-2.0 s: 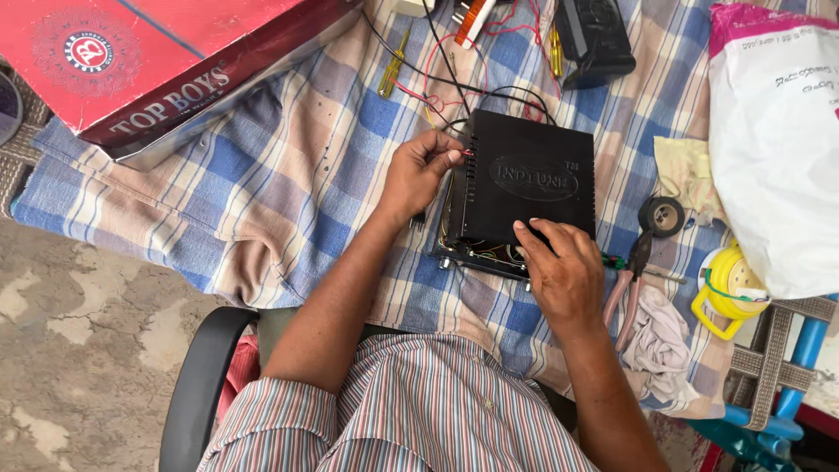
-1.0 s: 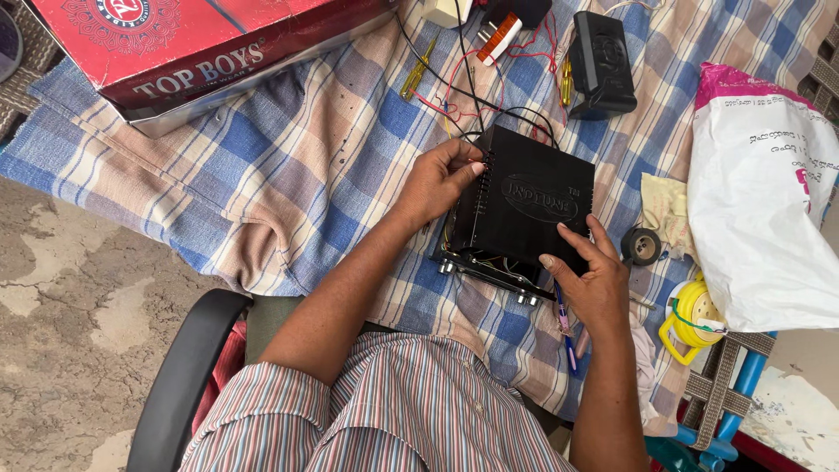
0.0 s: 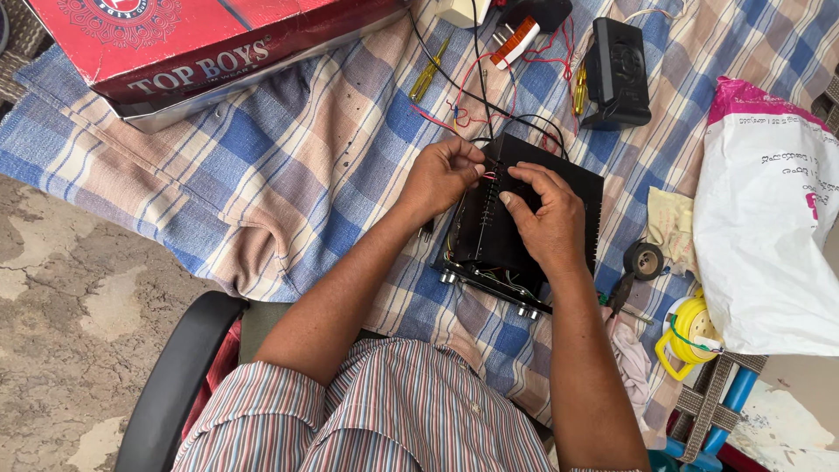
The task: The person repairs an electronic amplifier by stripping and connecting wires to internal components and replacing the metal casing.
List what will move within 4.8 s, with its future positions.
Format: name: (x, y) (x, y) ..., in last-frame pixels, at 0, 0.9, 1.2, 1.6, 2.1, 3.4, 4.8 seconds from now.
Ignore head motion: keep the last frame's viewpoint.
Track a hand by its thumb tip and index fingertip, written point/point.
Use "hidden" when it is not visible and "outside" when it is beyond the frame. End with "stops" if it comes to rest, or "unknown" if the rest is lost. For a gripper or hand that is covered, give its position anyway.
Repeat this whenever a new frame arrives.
black metal amplifier cover: (535, 216) (532, 213) (532, 213) (531, 215) (526, 215) (537, 201) (539, 198)
left hand: (482, 168)/(481, 162) (486, 169)/(490, 160) (487, 163)/(486, 160) (492, 161)/(489, 140) (480, 173)/(480, 168) (476, 161)/(480, 151) (481, 151)/(485, 151)
right hand: (503, 195)/(510, 172) (499, 195)/(504, 172) (496, 195)/(503, 171) (495, 174)/(498, 160) (496, 165)/(496, 157) (550, 263)/(564, 237) (477, 176)/(481, 180)

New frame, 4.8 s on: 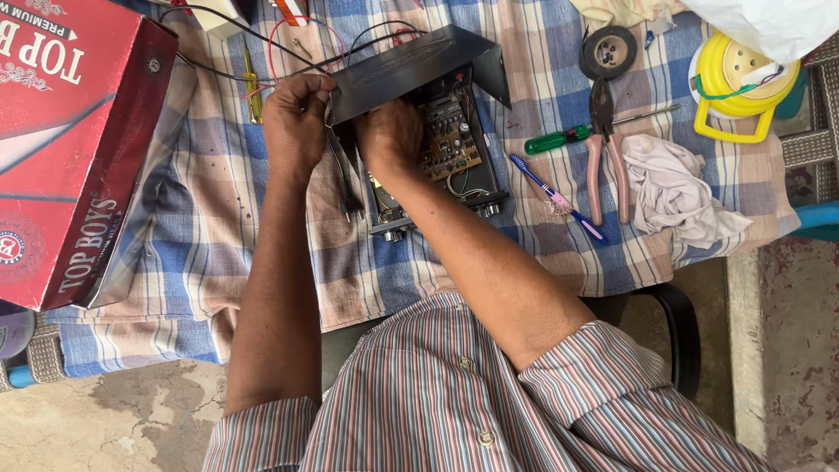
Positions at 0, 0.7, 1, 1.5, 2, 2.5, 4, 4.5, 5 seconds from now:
black metal amplifier cover: (413, 72) (413, 73) (403, 66) (387, 62) (380, 67) (375, 64) (368, 68) stops
thin red wire: hidden hidden hidden (354, 93) (351, 95) (347, 85) (377, 138) (381, 165) (381, 176)
left hand: (326, 93)/(328, 89) (354, 131)/(339, 91) (339, 113)/(331, 83) (327, 107)/(319, 78) (325, 105)/(316, 77) (322, 114)/(298, 69) (328, 172)/(332, 182) (372, 168)/(367, 165) (362, 170)/(368, 200)
right hand: (353, 111)/(363, 109) (347, 102)/(361, 106) (349, 103)/(355, 104) (369, 106)/(366, 95) (359, 100)/(359, 93) (351, 91)/(349, 88) (390, 139)/(390, 138) (393, 161)/(390, 161) (399, 171)/(395, 164)

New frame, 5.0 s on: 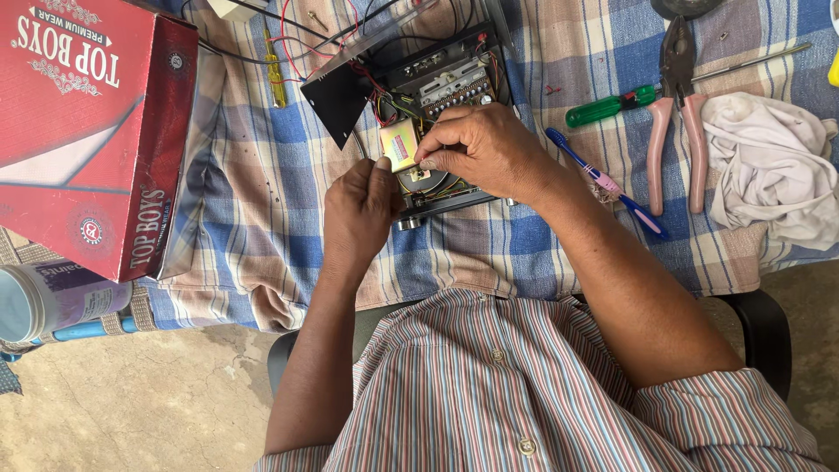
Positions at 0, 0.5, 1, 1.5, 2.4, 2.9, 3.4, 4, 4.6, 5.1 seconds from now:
thin red wire: (405, 167) (409, 90) (366, 68) (369, 66) hidden hidden hidden hidden hidden hidden
left hand: (384, 160)/(393, 192) (344, 145)/(295, 116) (324, 118)/(301, 83) (330, 118)/(303, 81) (333, 121)/(308, 84) (332, 120)/(307, 82) (278, 102)/(297, 82) (340, 63)/(337, 58) (340, 57)/(338, 53) (345, 53)/(338, 66)
right hand: (423, 161)/(419, 153) (423, 91)/(425, 90) (374, 69)/(377, 69) (370, 68)/(371, 70) (361, 76)/(365, 68) (369, 72)/(362, 68) (355, 71)/(356, 64) (358, 65)/(357, 57) (360, 67)/(358, 62) (363, 56)/(362, 53)

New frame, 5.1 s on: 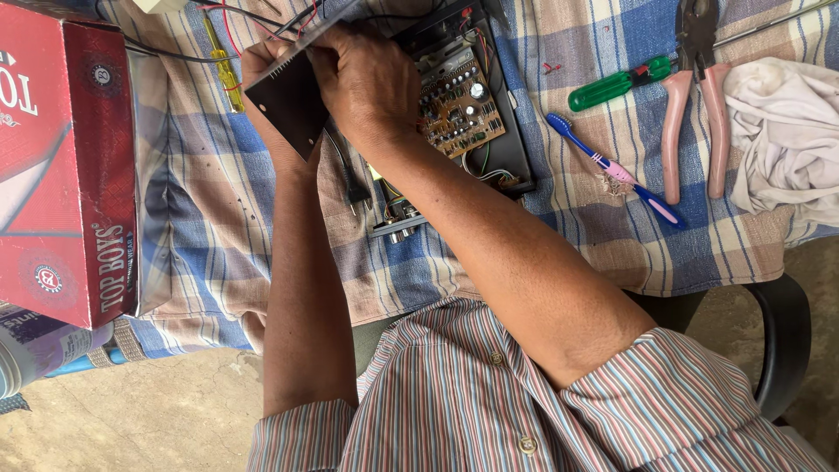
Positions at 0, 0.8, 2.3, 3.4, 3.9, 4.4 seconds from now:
black metal amplifier cover: (321, 29) (322, 21) (320, 14) (271, 41) (249, 62) (249, 62)
thin black wire: hidden hidden hidden hidden (355, 84) (359, 164)
left hand: (295, 45)/(291, 60) (293, 42)/(287, 50) (317, 61)/(314, 67) (239, 48)/(280, 42) (271, 93)/(276, 84) (358, 183)/(335, 149)
right hand: (311, 47)/(311, 43) (311, 52)/(316, 49) (315, 54)/(317, 49) (327, 65)/(320, 58) (366, 86)/(367, 81) (371, 157)/(371, 151)

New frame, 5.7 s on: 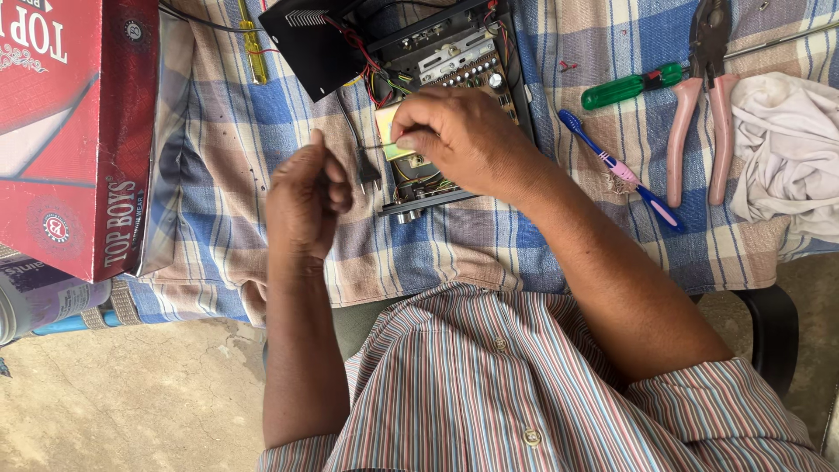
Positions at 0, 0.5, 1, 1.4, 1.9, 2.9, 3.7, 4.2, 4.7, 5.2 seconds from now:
black metal amplifier cover: (319, 29) (319, 29) (319, 29) outside outside outside outside outside stops
thin black wire: (380, 146) (387, 136) (374, 40) (337, 23) hidden hidden hidden hidden hidden hidden
left hand: (312, 134)/(331, 174) (379, 148)/(365, 133) (265, 105)/(235, 88) (293, 60)/(292, 12) (304, 78)/outside (311, 81)/outside (312, 85)/outside (311, 85)/outside (309, 90)/outside (303, 86)/outside
right hand: (395, 140)/(399, 133) (404, 133)/(407, 130) (400, 48)/(400, 48) (355, 25)/(354, 25) (344, 24)/(346, 20) (345, 21)/(347, 9) (341, 22)/(346, 12) stops

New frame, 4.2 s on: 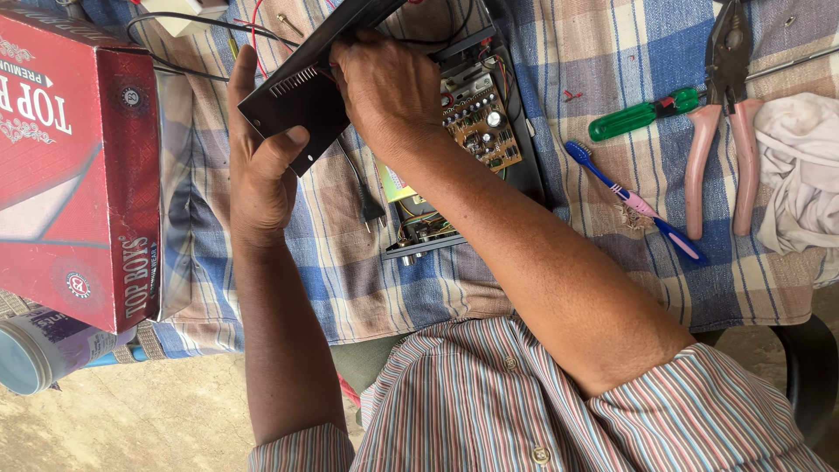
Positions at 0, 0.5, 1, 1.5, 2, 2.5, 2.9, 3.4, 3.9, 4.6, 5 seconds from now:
black metal amplifier cover: (324, 39) (324, 41) (319, 41) (321, 42) (324, 43) (326, 42) (324, 47) (322, 45) (321, 43) (339, 32) (336, 32)
left hand: (303, 141)/(245, 53) (301, 146)/(249, 57) (295, 143)/(244, 56) (301, 143)/(247, 58) (302, 145)/(250, 57) (304, 145)/(250, 55) (308, 154)/(250, 56) (304, 157)/(247, 56) (302, 155)/(250, 52) (303, 87)/(278, 53) (313, 83)/(311, 70)
right hand: (342, 73)/(341, 60) (342, 72)/(343, 64) (342, 72)/(342, 63) (341, 75)/(340, 64) (339, 75)/(341, 68) (338, 76)/(340, 68) (337, 76)/(336, 66) (330, 80)/(335, 72) (328, 78)/(329, 67) stops

